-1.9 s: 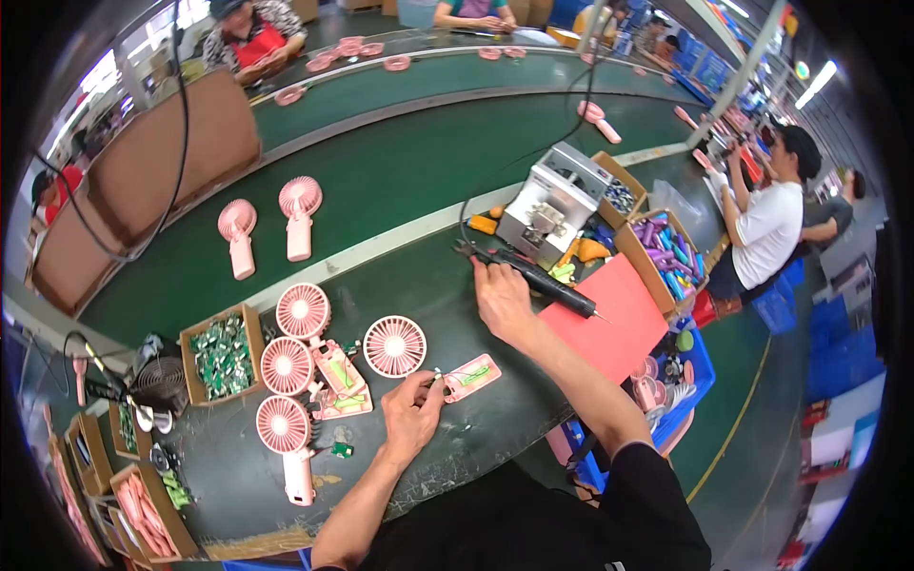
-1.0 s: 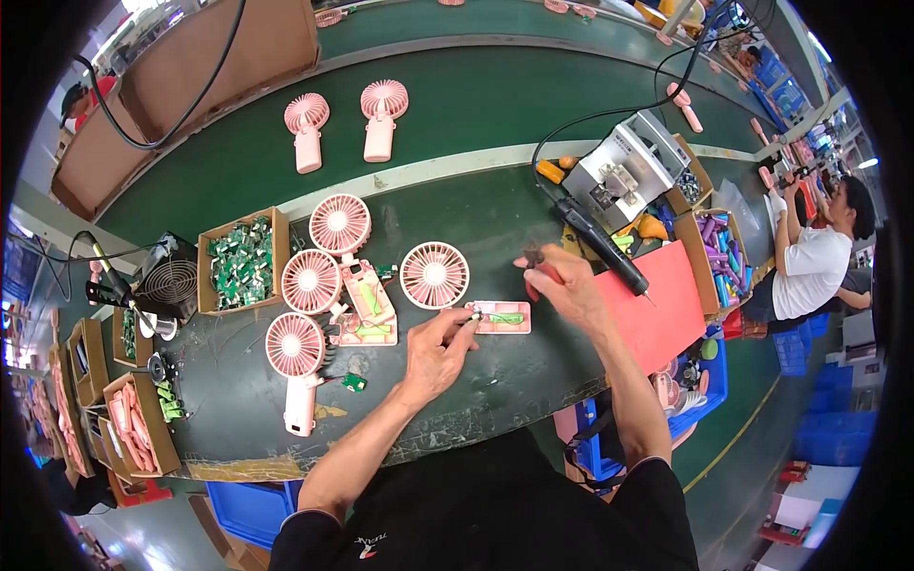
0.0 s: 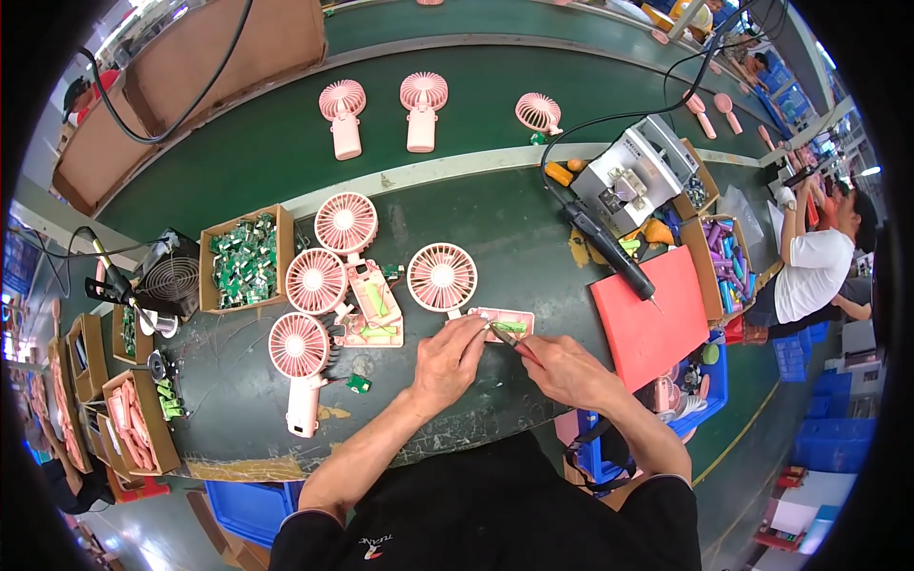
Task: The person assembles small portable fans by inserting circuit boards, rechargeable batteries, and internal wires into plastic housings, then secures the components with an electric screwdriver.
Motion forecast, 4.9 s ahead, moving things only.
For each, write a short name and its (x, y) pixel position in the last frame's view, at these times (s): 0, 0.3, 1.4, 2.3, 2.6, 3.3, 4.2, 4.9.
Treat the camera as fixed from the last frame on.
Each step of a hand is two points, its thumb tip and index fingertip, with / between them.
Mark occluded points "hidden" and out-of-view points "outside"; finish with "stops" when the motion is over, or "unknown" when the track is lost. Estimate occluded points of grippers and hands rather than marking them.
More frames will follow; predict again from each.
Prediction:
red-handled cutting pliers: (518, 345) (520, 342) (505, 347) (547, 328) stops
pink round fan head: (441, 277) (441, 277) (441, 277) (441, 277) (441, 277) (441, 277) (441, 277) (424, 412)
pink fan head with wired circuit board: (538, 113) (538, 113) (538, 113) (625, 124) (585, 115) (445, 220) (455, 227) (455, 227)
small green circuit board: hidden hidden hidden hidden hidden (493, 322) (494, 320) (441, 339)
left hand: (480, 333)/(484, 321) (485, 337)/(487, 324) (486, 336)/(485, 331) (504, 353)/(503, 343) (496, 355)/(495, 342) (489, 334)/(489, 321) (477, 341)/(472, 298) (418, 361)/(423, 355)
right hand: (529, 362)/(527, 349) (531, 361)/(530, 350) (505, 364)/(509, 346) (596, 133)/(596, 135) (600, 145)/(599, 143) (436, 237)/(427, 219) (500, 326)/(500, 315) (445, 340)/(441, 326)

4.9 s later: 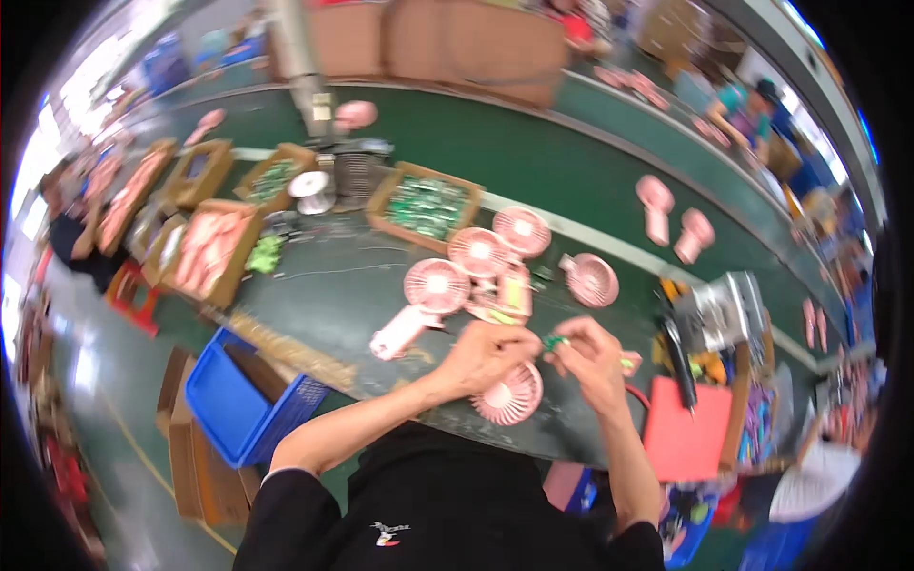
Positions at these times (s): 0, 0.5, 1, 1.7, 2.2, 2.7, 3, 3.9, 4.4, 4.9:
pink round fan head: (507, 391) (418, 369) (349, 278) (344, 259) (345, 257) (345, 257) hidden hidden (352, 251) (350, 264)
small green circuit board: (554, 344) (459, 323) (364, 230) (354, 214) (353, 212) (352, 210) (352, 210) (353, 208) (353, 207) (367, 218)
left hand: (532, 348)/(534, 349) (436, 326)/(441, 323) (347, 237)/(354, 241) (339, 217)/(345, 221) stops
right hand: (557, 346)/(559, 335) (469, 327)/(472, 319) (370, 229)/(375, 227) (359, 213)/(363, 211) (358, 210)/(361, 209) (355, 208)/(360, 208) (356, 208)/(360, 208) (358, 204)/(361, 206) (357, 203)/(361, 205) (370, 218)/(371, 209)

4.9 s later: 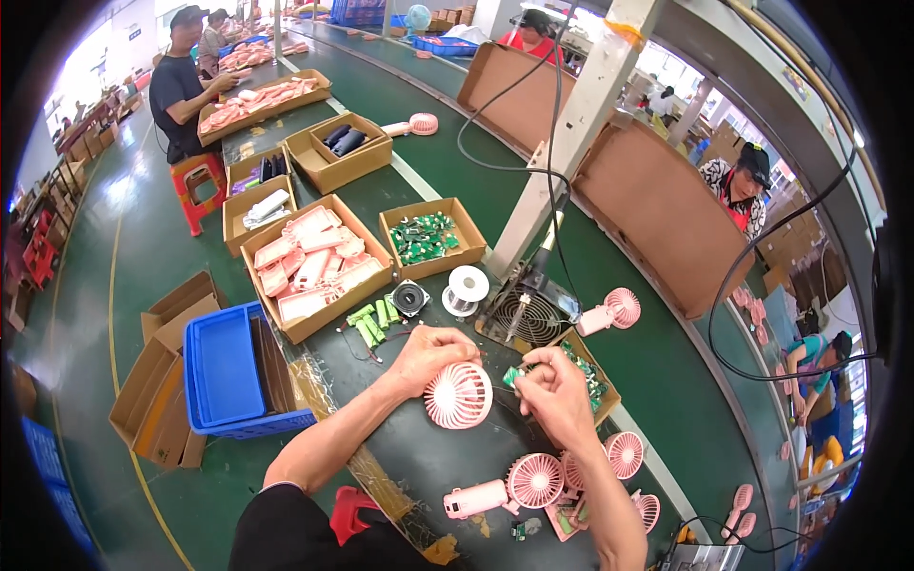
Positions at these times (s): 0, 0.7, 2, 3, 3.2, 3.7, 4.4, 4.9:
pink round fan head: (458, 394) (417, 395) (436, 427) (443, 435) (445, 433) (448, 438) (446, 435) (440, 430)
left hand: (469, 352)/(474, 358) (439, 354)/(442, 360) (464, 388)/(470, 395) (469, 396)/(476, 402) (470, 393)/(478, 398) (475, 399)/(483, 404) (473, 397)/(482, 401) (469, 389)/(478, 396)
right hand: (519, 381)/(523, 368) (565, 343)/(566, 340) (516, 407)/(517, 395) (499, 416)/(509, 403) (512, 405)/(515, 402) (511, 402)/(516, 395) (506, 406)/(508, 395) (500, 404)/(504, 389)

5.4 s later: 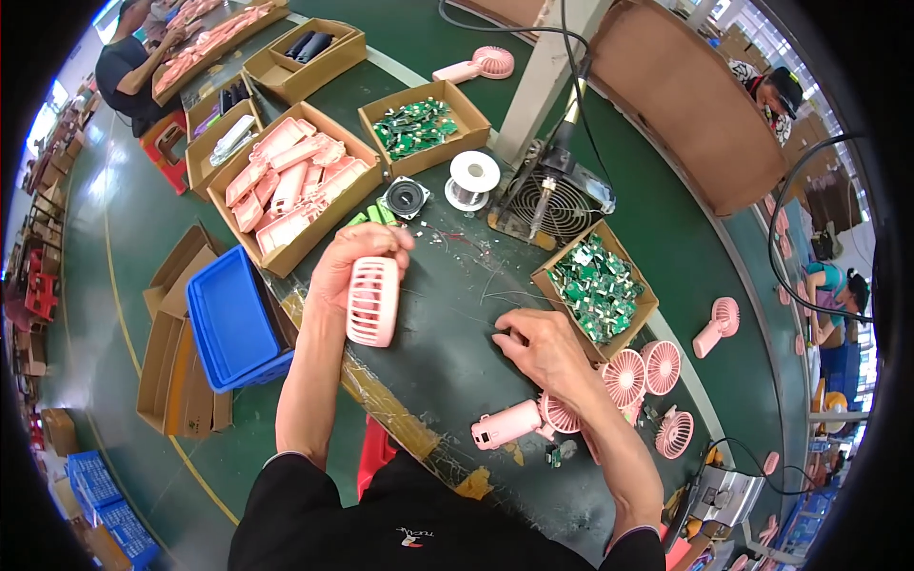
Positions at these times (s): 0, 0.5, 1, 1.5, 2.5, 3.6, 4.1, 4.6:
pink round fan head: (373, 301) (381, 298) (395, 291) (396, 361) (417, 443) (423, 496) (438, 502) (429, 511)
small green circuit board: hidden hidden hidden hidden (509, 412) (527, 485) (548, 494) (534, 502)
thin solder wire strand: (507, 295) (473, 297) (442, 298) (443, 298) (476, 384) (497, 462) (527, 468) (518, 476)
left hand: (382, 240)/(392, 244) (396, 238)/(408, 241) (412, 240)/(421, 244) (416, 315)/(426, 314) (460, 406)/(465, 410) (469, 467)/(474, 470) (492, 484)/(498, 485) (481, 493)/(486, 494)
right hand: (504, 339)/(508, 327) (464, 317)/(485, 320) (465, 319)/(475, 319) (471, 319)/(480, 314) (486, 379)/(475, 375) (516, 457)/(507, 448) (541, 473)/(540, 466) (530, 480)/(532, 473)

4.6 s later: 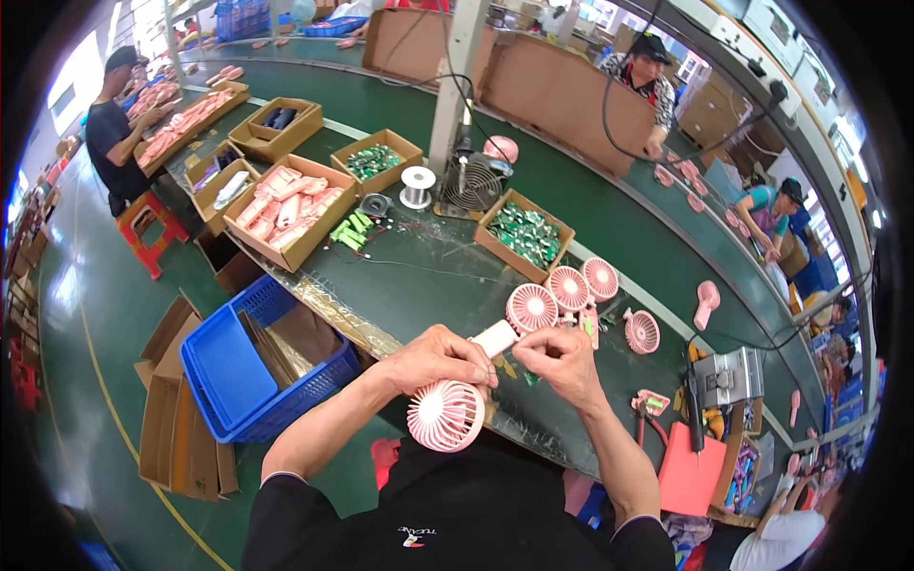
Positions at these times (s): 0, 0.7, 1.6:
pink round fan head: (446, 415) (440, 379) (450, 297)
small green circuit board: (530, 377) (550, 319) (483, 244)
thin solder wire strand: (507, 357) (545, 291) (525, 223)
left hand: (482, 376)/(488, 381) (454, 332)/(459, 336) (441, 258)/(447, 259)
right hand: (518, 355)/(516, 350) (545, 294)/(544, 295) (492, 231)/(493, 234)

